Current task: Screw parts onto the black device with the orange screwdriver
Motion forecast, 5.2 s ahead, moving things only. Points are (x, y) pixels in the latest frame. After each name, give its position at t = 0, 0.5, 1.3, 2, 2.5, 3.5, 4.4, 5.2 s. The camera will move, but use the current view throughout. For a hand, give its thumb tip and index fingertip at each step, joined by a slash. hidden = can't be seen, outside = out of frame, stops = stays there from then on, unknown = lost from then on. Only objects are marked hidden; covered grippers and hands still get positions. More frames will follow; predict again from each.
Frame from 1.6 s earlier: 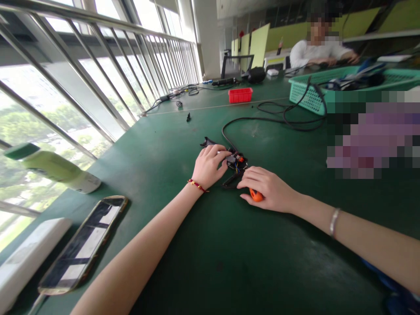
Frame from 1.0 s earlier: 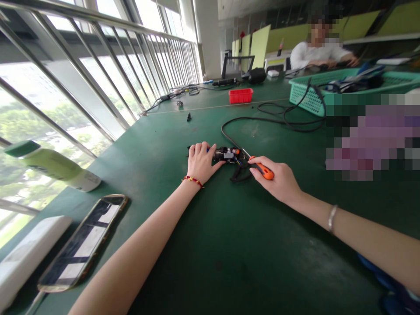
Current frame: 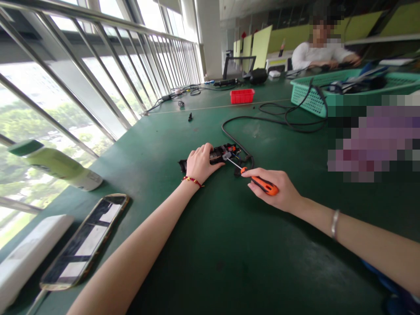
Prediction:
right hand: (249, 186)/(243, 179) (250, 186)/(244, 180) (251, 188)/(243, 178) (256, 182)/(256, 177) (255, 181)/(255, 176) (253, 183)/(252, 176) (251, 186)/(250, 181) (249, 190)/(247, 184)

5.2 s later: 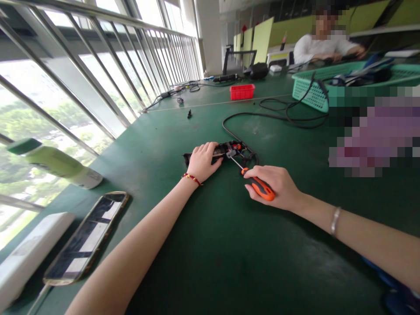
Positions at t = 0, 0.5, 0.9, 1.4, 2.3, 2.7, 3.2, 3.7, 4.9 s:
orange and black screwdriver: (257, 183) (258, 183) (259, 174) (260, 176) (259, 181) (258, 182) (258, 180) (262, 171) (264, 170)
right hand: (248, 187)/(246, 181) (249, 187)/(246, 181) (252, 180)/(249, 171) (251, 180)/(251, 173) (249, 185)/(247, 179) (248, 185)/(247, 179) (251, 183)/(244, 177) (255, 177)/(253, 167) (255, 174)/(257, 165)

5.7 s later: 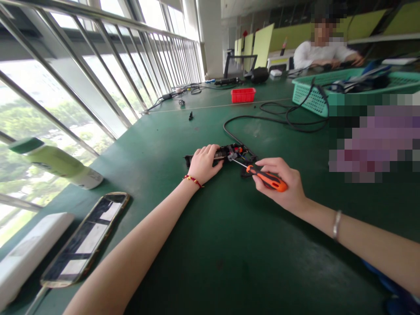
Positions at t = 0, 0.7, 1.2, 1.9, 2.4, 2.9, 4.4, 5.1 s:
right hand: (255, 179)/(256, 167) (255, 178)/(257, 169) (255, 179)/(257, 168) (256, 179)/(257, 168) (255, 179)/(257, 168) (258, 177)/(261, 161) (256, 179)/(257, 167) (255, 181)/(253, 175)

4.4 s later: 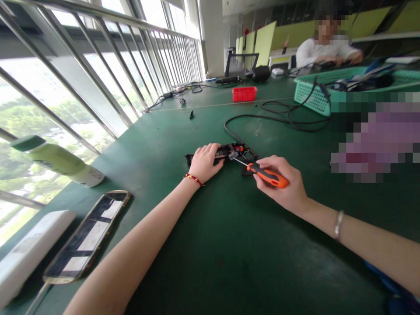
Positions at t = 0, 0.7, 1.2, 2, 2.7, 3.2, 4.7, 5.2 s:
orange and black screwdriver: (266, 175) (265, 177) (265, 174) (264, 179) (261, 184) stops
right hand: (258, 178)/(259, 166) (256, 179)/(255, 173) (257, 179)/(255, 169) (255, 181)/(253, 176) (252, 187)/(249, 182) stops

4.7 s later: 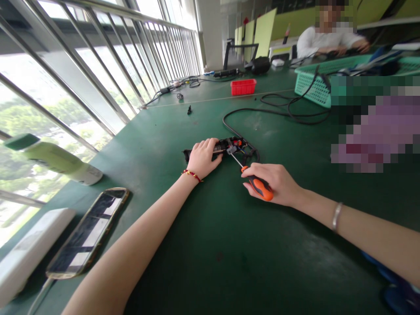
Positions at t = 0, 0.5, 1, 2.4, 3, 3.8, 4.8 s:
orange and black screwdriver: (256, 182) (257, 180) (264, 167) (267, 171) (267, 165) (266, 166) (262, 174)
right hand: (248, 185)/(244, 180) (248, 184)/(245, 178) (255, 171)/(257, 166) (254, 172)/(257, 159) (257, 170)/(259, 157) (257, 168)/(251, 164) (252, 176)/(250, 173)

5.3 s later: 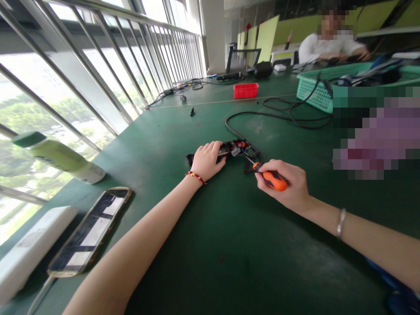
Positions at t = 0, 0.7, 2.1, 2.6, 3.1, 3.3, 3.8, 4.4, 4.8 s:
black corded device: (226, 150) (217, 148) (217, 149) (220, 151) stops
left hand: (224, 157)/(223, 147) (215, 154)/(216, 144) (215, 154)/(215, 144) (219, 157)/(219, 148) (223, 156)/(219, 147) stops
right hand: (258, 177)/(260, 175) (260, 172)/(261, 168) (255, 175)/(254, 170) (263, 169)/(265, 164) (261, 173)/(263, 163) (261, 174)/(261, 165) (258, 176)/(257, 170) (258, 177)/(256, 168) (257, 177)/(255, 172)

